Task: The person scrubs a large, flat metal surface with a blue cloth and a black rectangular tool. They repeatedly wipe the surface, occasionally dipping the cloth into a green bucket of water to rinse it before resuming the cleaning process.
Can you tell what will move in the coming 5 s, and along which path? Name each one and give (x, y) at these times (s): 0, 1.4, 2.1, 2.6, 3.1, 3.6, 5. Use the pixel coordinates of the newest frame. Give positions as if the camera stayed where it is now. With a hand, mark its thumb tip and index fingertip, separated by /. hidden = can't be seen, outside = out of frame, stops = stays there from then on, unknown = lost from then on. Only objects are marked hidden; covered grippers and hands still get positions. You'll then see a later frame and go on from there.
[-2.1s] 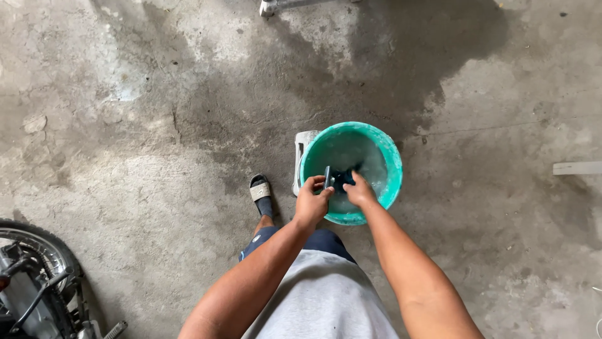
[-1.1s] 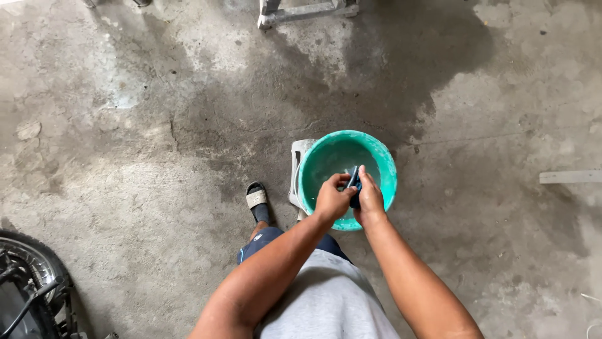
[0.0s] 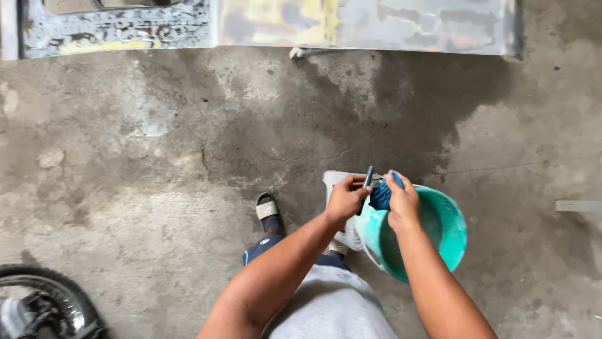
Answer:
blue cloth: (382, 194) outside outside outside outside outside outside
black rectangular sanding block: (368, 180) (223, 33) outside outside outside (212, 0) (230, 15)
left hand: (370, 188)/(368, 179) (223, 26)/(220, 26) outside outside outside (208, 4)/(209, 5) (218, 13)/(228, 16)
right hand: (389, 175)/(390, 171) outside (276, 7)/outside outside outside outside outside

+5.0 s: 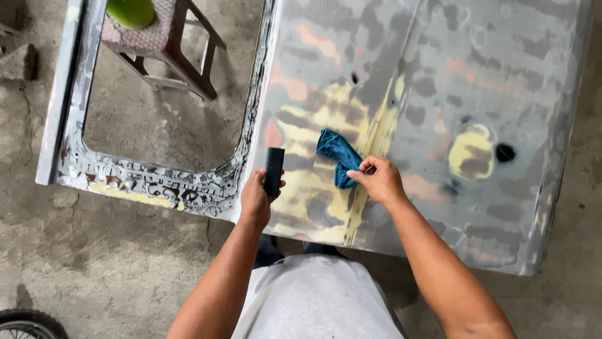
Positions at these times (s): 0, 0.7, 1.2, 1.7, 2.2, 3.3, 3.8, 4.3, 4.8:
blue cloth: (340, 157) (328, 150) (357, 87) (425, 65) (422, 65) (450, 77) stops
black rectangular sanding block: (274, 171) (269, 172) (303, 153) (323, 81) (374, 93) (288, 27) (285, 39) (313, 32) (283, 47)
left hand: (263, 170)/(271, 171) (268, 175)/(264, 168) (293, 172)/(301, 154) (315, 101)/(321, 85) (357, 104)/(367, 91) (294, 42)/(289, 29) (289, 55)/(286, 40) (319, 52)/(316, 35) (288, 63)/(281, 53)
right hand: (349, 175)/(364, 175) (357, 159)/(360, 137) (342, 115)/(347, 89) (394, 89)/(414, 73) (390, 89)/(411, 72) (416, 99)/(441, 81) stops

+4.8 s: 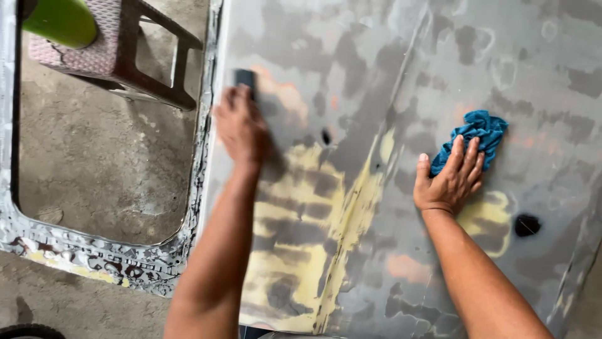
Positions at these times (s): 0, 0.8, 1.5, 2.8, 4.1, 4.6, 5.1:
blue cloth: (475, 137) (469, 139) (474, 138) (473, 142) (518, 172) (524, 167) (527, 167)
black rectangular sanding block: (245, 83) (308, 109) (274, 95) (308, 98) (391, 121) (406, 83) (439, 89)
left hand: (253, 104)/(243, 90) (301, 139)/(306, 119) (275, 123)/(273, 99) (310, 125)/(310, 103) (382, 145)/(388, 123) (396, 113)/(406, 88) (422, 121)/(432, 95)
right hand: (420, 157)/(459, 136) (419, 157)/(458, 137) (420, 156)/(459, 137) (422, 161)/(460, 140) (471, 186)/(507, 169) (481, 184)/(511, 167) (482, 185)/(509, 168)

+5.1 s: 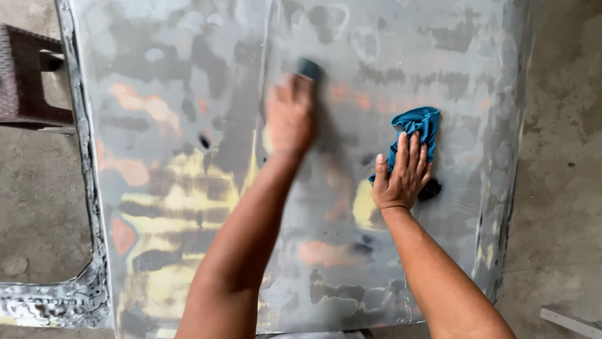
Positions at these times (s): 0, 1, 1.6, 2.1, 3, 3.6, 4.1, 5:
blue cloth: (414, 132) (408, 134) (407, 141) (274, 193) (277, 280) (263, 152) (248, 119) (212, 127)
black rectangular sanding block: (308, 73) (327, 203) (317, 265) (296, 262) (287, 238) (320, 209) (332, 176) (387, 100)
left hand: (302, 106)/(303, 79) (308, 228)/(321, 209) (301, 285)/(313, 267) (285, 291)/(291, 267) (291, 316)/(287, 289) (294, 190)/(280, 160) (283, 153)/(264, 118) (250, 152)/(219, 118)
right hand: (377, 158)/(402, 135) (370, 157)/(399, 133) (369, 158)/(398, 135) (285, 225)/(274, 204) (278, 270)/(281, 249) (326, 238)/(319, 227) (333, 199)/(331, 193) (372, 119)/(376, 109)

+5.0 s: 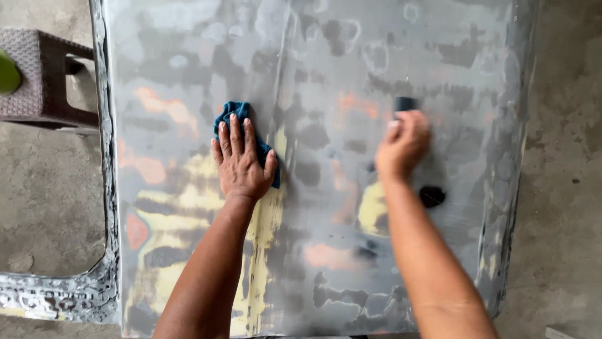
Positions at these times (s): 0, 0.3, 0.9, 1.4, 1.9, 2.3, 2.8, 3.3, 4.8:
blue cloth: (237, 127) (237, 125) (236, 124) (239, 123) (234, 124) (235, 123) (236, 124) (343, 69) (223, 149)
black rectangular sanding block: (405, 107) (354, 117) (472, 112) (357, 100) (288, 117) (285, 148) (297, 145) (409, 129) (325, 104)
left hand: (271, 152)/(245, 119) (269, 151)/(243, 118) (268, 151)/(242, 119) (270, 151)/(245, 119) (268, 153)/(242, 121) (267, 153)/(243, 121) (268, 155)/(244, 121) (364, 121)/(356, 79) (259, 171)/(229, 144)
right hand: (390, 125)/(394, 116) (360, 137)/(360, 125) (459, 125)/(465, 116) (359, 121)/(361, 106) (306, 132)/(294, 124) (294, 159)/(283, 143) (317, 161)/(300, 149) (402, 143)/(409, 125) (326, 117)/(324, 106)

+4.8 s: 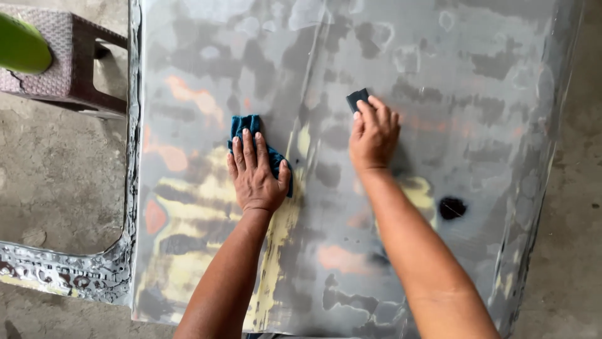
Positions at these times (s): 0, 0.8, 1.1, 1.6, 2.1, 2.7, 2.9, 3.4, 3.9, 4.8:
black rectangular sanding block: (359, 102) (335, 99) (427, 109) (429, 127) (447, 138) (313, 201) (412, 110) (429, 103) (405, 82) (338, 85)
right hand: (359, 115)/(358, 103) (340, 115)/(335, 110) (421, 121)/(426, 112) (413, 139)/(420, 130) (432, 153)/(441, 142) (339, 192)/(324, 186) (410, 125)/(413, 113) (421, 111)/(430, 102) (399, 98)/(404, 86) (360, 95)/(360, 82)

